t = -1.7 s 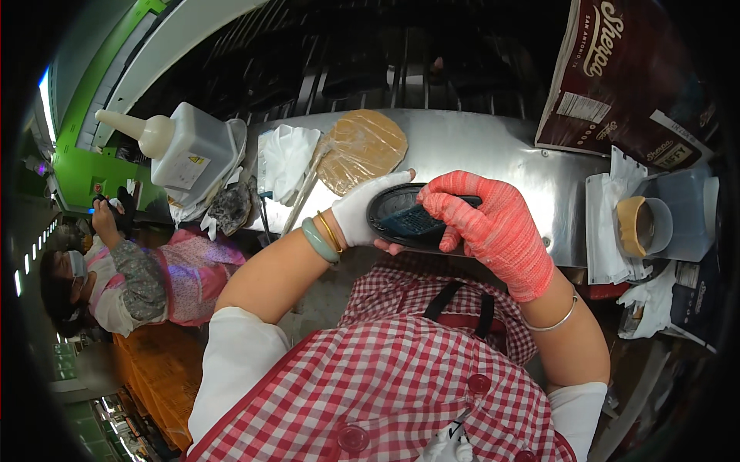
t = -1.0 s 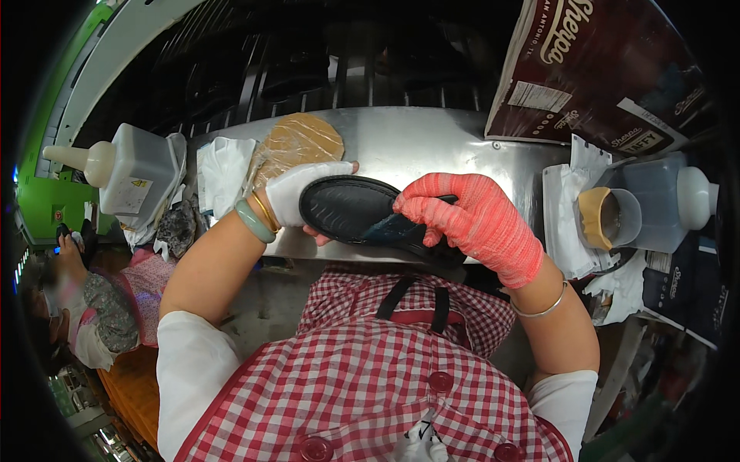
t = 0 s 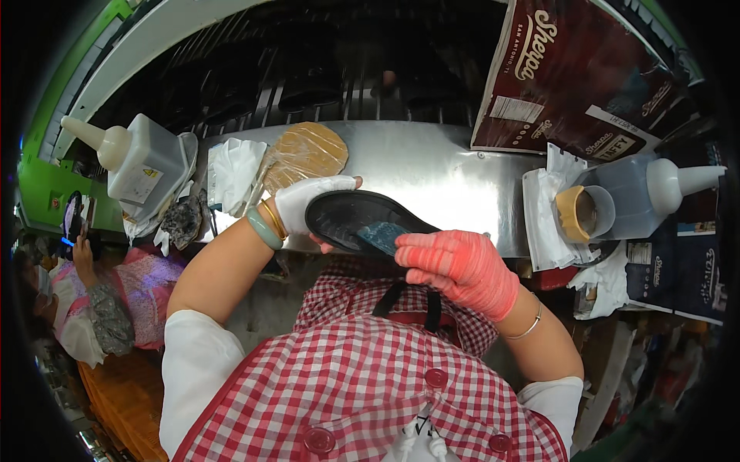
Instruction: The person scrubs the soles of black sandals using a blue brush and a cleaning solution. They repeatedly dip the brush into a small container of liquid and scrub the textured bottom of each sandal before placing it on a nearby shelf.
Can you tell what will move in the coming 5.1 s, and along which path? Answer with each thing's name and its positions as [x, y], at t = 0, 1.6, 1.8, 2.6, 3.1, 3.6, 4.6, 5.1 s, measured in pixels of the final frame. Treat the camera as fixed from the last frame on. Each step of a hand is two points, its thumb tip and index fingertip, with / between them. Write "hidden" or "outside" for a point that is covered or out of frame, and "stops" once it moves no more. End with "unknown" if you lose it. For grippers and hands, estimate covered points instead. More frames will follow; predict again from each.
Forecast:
blue brush: [387, 239] [432, 159] [432, 170] [464, 245] [449, 259] [491, 169] [414, 159] [418, 154]
black sandal sole: [370, 225] [308, 213] [309, 220] [329, 230] [333, 228] [350, 15] outside outside
left hand: [351, 181]/[355, 223] [289, 224]/[283, 166] [295, 240]/[274, 182] [313, 267]/[304, 188] [322, 247]/[316, 174] [349, 108]/[380, 23] [488, 296]/[503, 288] [480, 294]/[496, 286]
right hand: [412, 281]/[407, 256] [436, 203]/[443, 180] [425, 209]/[422, 181] [519, 239]/[505, 212] [494, 241]/[481, 225] [492, 201]/[504, 177] [409, 200]/[399, 182] [411, 197]/[404, 181]

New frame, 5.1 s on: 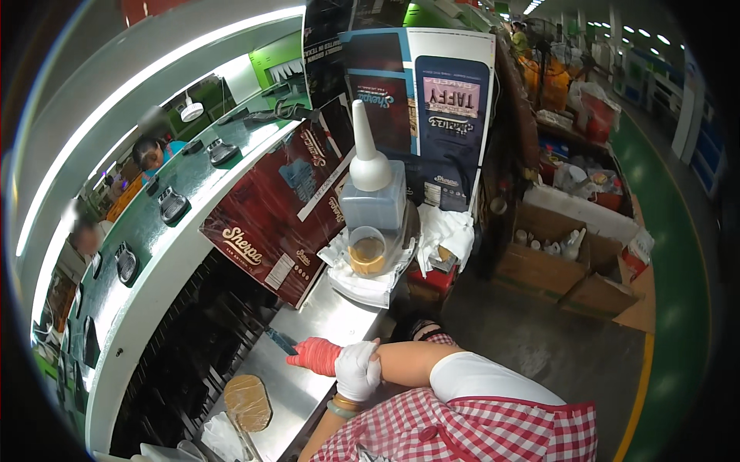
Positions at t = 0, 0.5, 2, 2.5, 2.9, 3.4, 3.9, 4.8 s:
blue brush: [283, 342] [284, 341] [340, 273] [375, 243] [375, 241] [342, 305] [317, 340] [320, 375]
black sandal sole: hidden hidden [304, 363] [320, 361] [310, 346] [309, 350] [306, 350] [325, 354]
left hand: [376, 356]/[377, 343] [260, 358]/[253, 338] [315, 404]/[281, 387] [299, 378]/[321, 369] [294, 361]/[302, 345] [277, 371]/[302, 348] [270, 376]/[299, 350] [281, 368]/[317, 345]
right hand: [308, 362]/[295, 360] [309, 359]/[298, 356] [364, 279]/[355, 266] [376, 228]/[376, 228] [379, 223]/[378, 226] [356, 271]/[350, 277] [323, 319]/[320, 324] [322, 358]/[318, 358]

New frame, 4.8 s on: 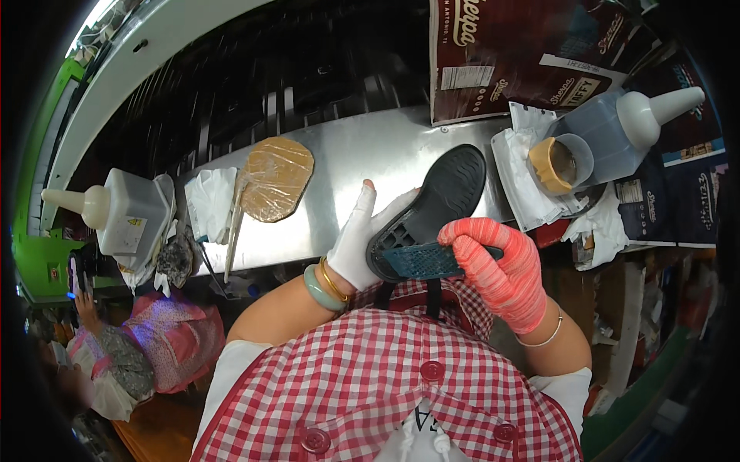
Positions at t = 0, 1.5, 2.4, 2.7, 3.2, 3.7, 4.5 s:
blue brush: [428, 261] [551, 203] [557, 185] [442, 215] [438, 202] [463, 159] [411, 254]
black sandal sole: [430, 214] [400, 190] [387, 192] [385, 175] [394, 179] [398, 191] [388, 180]
left hand: [364, 181]/[429, 193] [359, 169]/[392, 169] [340, 204]/[388, 203] [332, 205]/[388, 191] [348, 230]/[404, 197] [352, 257]/[410, 214] [330, 205]/[387, 189]
right hand: [457, 247]/[446, 236] [598, 196]/[576, 192] [596, 180]/[582, 177] [492, 197]/[469, 188] [474, 201]/[465, 185] [502, 153]/[485, 144] [441, 241]/[428, 234]

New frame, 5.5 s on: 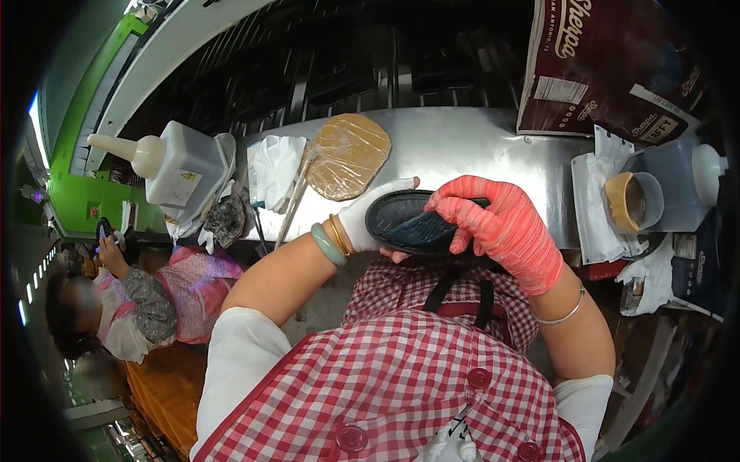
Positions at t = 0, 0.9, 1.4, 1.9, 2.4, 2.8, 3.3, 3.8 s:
blue brush: [421, 228] [478, 225] [434, 220] [469, 253] [579, 198] [553, 195] [537, 185] [511, 174]
black sandal sole: [423, 224] [433, 219] [429, 229] [434, 228] [377, 221] [407, 244] [396, 229] outside
left hand: [410, 180]/[438, 216] [404, 215]/[415, 183] [431, 180]/[439, 222] [406, 179]/[432, 221] [390, 186]/[395, 115] [367, 253]/[370, 165] [365, 234]/[371, 129] outside
right hand: [447, 204]/[437, 209] [503, 207]/[493, 213] [475, 270]/[466, 240] [515, 295]/[514, 262] [623, 206]/[615, 190] [599, 205]/[585, 191] [576, 202]/[561, 180] [509, 205]/[519, 182]

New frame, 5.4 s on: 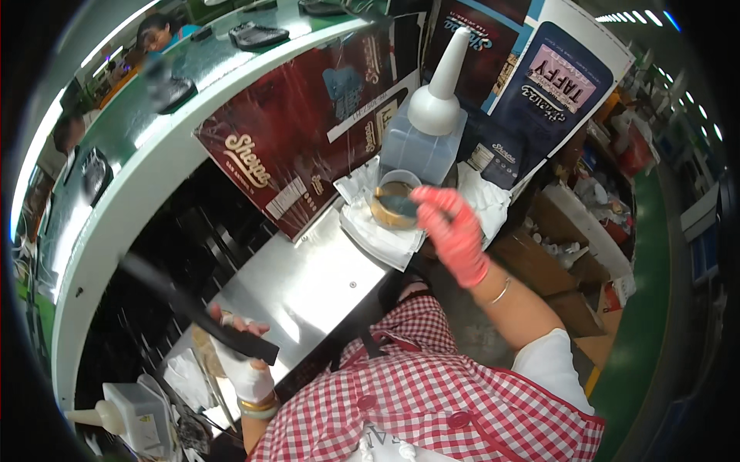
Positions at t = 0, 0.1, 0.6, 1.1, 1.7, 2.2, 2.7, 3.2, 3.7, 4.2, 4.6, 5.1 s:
blue brush: [399, 206] [431, 192] [415, 193] [421, 200] [317, 278] [310, 312] [309, 332] [290, 346] [282, 354] [321, 340] [380, 223] [416, 198]
black sandal sole: [199, 312] [244, 282] [299, 293] [298, 296] [300, 300] [281, 291] [284, 297] [313, 324] [323, 339] [314, 346] [224, 292] [283, 336]
left hand: [252, 361]/[216, 308] [254, 343]/[265, 317] [279, 320]/[301, 299] [266, 317]/[290, 293] [251, 328]/[293, 294] [251, 324]/[276, 287] [246, 318]/[277, 284] [255, 310]/[310, 298] [266, 309]/[326, 320] [252, 309]/[316, 325] [216, 329]/[223, 297] [257, 362]/[286, 345]
right hand: [417, 219]/[412, 203] [444, 184]/[441, 177] [427, 175]/[424, 176] [442, 182]/[436, 184] [333, 251]/[325, 255] [321, 288]/[315, 290] [319, 310]/[313, 310] [283, 320]/[290, 325] [269, 335]/[279, 337] [317, 315]/[323, 319] [410, 189]/[400, 193] [428, 181]/[426, 181]

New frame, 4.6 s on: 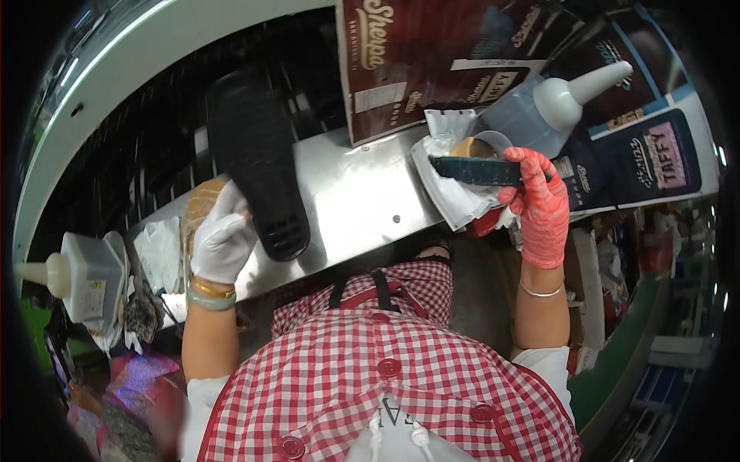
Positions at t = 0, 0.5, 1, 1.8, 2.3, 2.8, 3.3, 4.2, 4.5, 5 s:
blue brush: [480, 172] [502, 169] [384, 213] [369, 178] [375, 167] [350, 219] [337, 247] [303, 269] [279, 256] [291, 235]
black sandal sole: [261, 164] [297, 242] [307, 195] [317, 199] [324, 210] [315, 200] [312, 201] [323, 238] [303, 256] [305, 241]
left hand: [231, 205]/[256, 170] [254, 261]/[295, 254] [265, 226]/[318, 207] [291, 272]/[326, 217] [304, 277]/[332, 217] [278, 249]/[323, 219] [264, 231]/[317, 208] [274, 225]/[319, 230] [275, 219]/[311, 248] [278, 205]/[299, 242]
right hand: [531, 158]/[512, 155] [524, 160]/[517, 158] [433, 184]/[406, 184] [410, 162]/[392, 154] [414, 142]/[395, 144] [381, 198]/[366, 200] [361, 233]/[350, 229] [319, 246]/[312, 246] [286, 231]/[285, 235] [299, 213]/[297, 216]

